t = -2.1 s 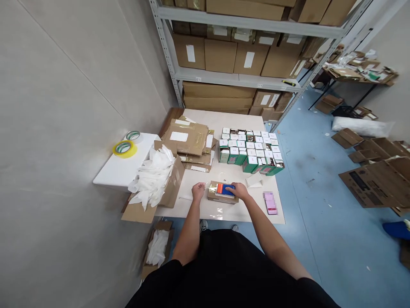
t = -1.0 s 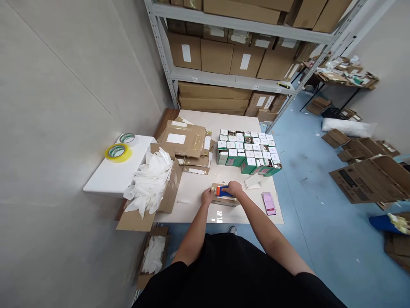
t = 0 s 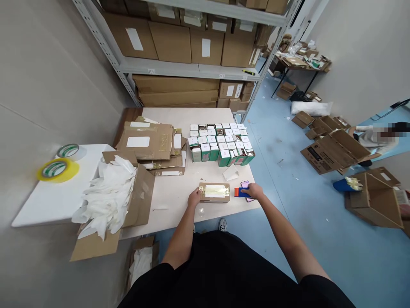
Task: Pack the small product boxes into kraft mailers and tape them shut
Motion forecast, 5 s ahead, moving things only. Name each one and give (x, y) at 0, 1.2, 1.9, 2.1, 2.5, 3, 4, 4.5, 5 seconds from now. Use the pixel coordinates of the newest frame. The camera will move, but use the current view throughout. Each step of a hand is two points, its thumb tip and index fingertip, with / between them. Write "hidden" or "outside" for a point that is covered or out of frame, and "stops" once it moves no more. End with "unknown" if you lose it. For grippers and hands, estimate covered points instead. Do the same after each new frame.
small kraft mailer box: (214, 192) (203, 191) (212, 189) (208, 190) (196, 192) (194, 196) (210, 190) (209, 191) (194, 189)
orange and blue tape dispenser: (243, 192) (204, 185) (232, 188) (228, 190) (200, 191) (191, 193) (237, 190) (235, 194) (207, 187)
left hand: (202, 190)/(201, 189) (195, 181)/(197, 182) (203, 182)/(202, 182) (199, 182)/(201, 183) (180, 186)/(178, 184) (184, 190)/(188, 192) (196, 186)/(198, 186) (195, 186)/(196, 186) (180, 184)/(176, 183)
right hand: (242, 191)/(248, 192) (203, 183)/(210, 178) (232, 186)/(239, 188) (228, 187)/(235, 191) (200, 189)/(207, 191) (190, 192)/(198, 187) (236, 188)/(243, 188) (234, 192)/(241, 194) (207, 184)/(215, 186)

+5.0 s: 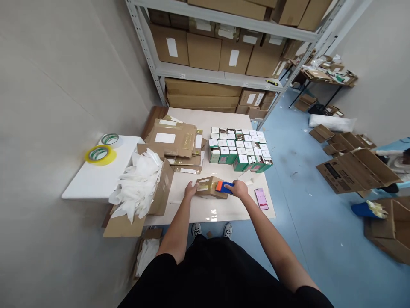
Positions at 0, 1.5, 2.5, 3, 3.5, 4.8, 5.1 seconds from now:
small kraft mailer box: (210, 187) (217, 187) (216, 186) (219, 186) (217, 183) (214, 185) (214, 185)
orange and blue tape dispenser: (225, 187) (241, 185) (247, 197) stops
left hand: (198, 180)/(194, 179) (211, 180)/(209, 177) (210, 180)/(208, 178) (212, 182)/(208, 178) (212, 195)/(212, 183) (250, 171)/(245, 166) (256, 168)/(252, 169)
right hand: (225, 184)/(232, 187) (241, 184)/(247, 182) (246, 202)/(249, 197) (225, 184)/(225, 182) (223, 194)/(225, 189) (259, 173)/(255, 170) (260, 174)/(256, 172)

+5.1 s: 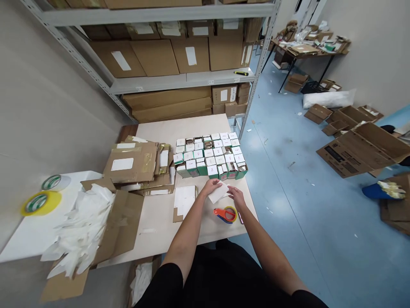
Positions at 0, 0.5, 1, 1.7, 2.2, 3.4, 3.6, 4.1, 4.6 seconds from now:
white shipping label: (218, 192) (220, 190) (226, 186) (161, 192) (153, 194) (166, 206) (170, 207) stops
left hand: (223, 184)/(222, 184) (221, 191)/(219, 189) (223, 183)/(222, 178) (150, 211)/(153, 208) (140, 214)/(148, 209) (158, 217)/(162, 213) (164, 218)/(167, 214) (165, 216)/(169, 214) (156, 221)/(163, 219)
right hand: (230, 189)/(228, 186) (223, 188)/(225, 187) (231, 184)/(231, 185) (163, 200)/(165, 193) (150, 214)/(155, 212) (159, 216)/(163, 216) (162, 218)/(166, 218) (174, 221)/(176, 222) (173, 220)/(177, 221)

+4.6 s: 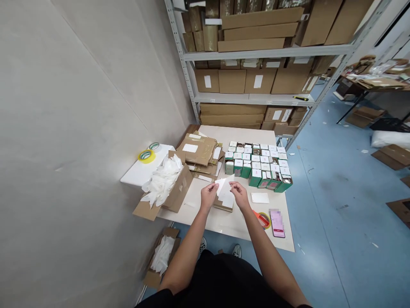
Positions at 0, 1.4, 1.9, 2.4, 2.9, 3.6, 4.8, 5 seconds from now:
small kraft mailer box: (224, 198) (224, 198) (224, 198) (224, 198) (224, 198) (227, 194) (217, 191) (216, 187)
white shipping label: (224, 184) (162, 172) (199, 175) (219, 185) (223, 189) (224, 190) hidden hidden
left hand: (219, 184)/(220, 186) (130, 189)/(137, 189) (197, 193)/(195, 186) (214, 190)/(210, 191) (215, 198)/(214, 198) (216, 199)/(214, 198) (206, 199)/(206, 189) (204, 197)/(204, 188)
right hand: (231, 188)/(232, 191) (159, 180)/(164, 179) (199, 182)/(200, 184) (220, 191)/(220, 194) (222, 201)/(226, 198) (222, 202)/(227, 201) (211, 200)/(214, 196) (211, 198)/(214, 193)

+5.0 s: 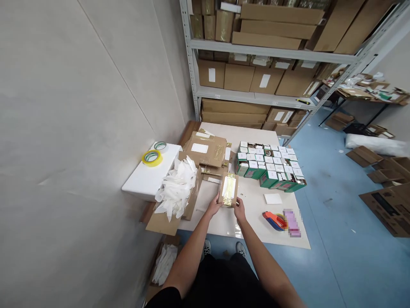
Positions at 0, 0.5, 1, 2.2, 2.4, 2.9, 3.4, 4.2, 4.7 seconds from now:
small kraft mailer box: (228, 189) (222, 178) (193, 206) outside outside outside hidden hidden hidden
left hand: (225, 202)/(221, 191) (232, 197)/(221, 186) (213, 248)/(194, 238) unknown
right hand: (233, 203)/(234, 196) (243, 194)/(241, 185) (225, 231)/(219, 211) outside outside outside/(154, 307) (246, 198)/(241, 190) (271, 208)/(272, 201) (273, 222)/(276, 221)

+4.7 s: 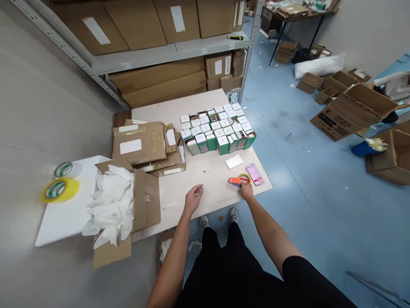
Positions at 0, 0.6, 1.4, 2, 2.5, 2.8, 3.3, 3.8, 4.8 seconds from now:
orange and blue tape dispenser: (240, 181) (230, 173) (221, 181) (181, 171) (88, 200) (69, 211) (65, 222) (57, 215) (57, 215)
left hand: (204, 188)/(203, 185) (224, 167)/(223, 164) (206, 164)/(209, 169) (93, 216)/(60, 195) outside outside outside (112, 194)/(114, 185) (221, 148)/(220, 142)
right hand: (237, 186)/(239, 184) (238, 183)/(235, 181) (229, 190)/(225, 186) (180, 184)/(183, 181) (84, 215)/(91, 210) (66, 225)/(71, 219) (63, 227)/(56, 219) (140, 185)/(139, 175) (228, 143)/(228, 136)

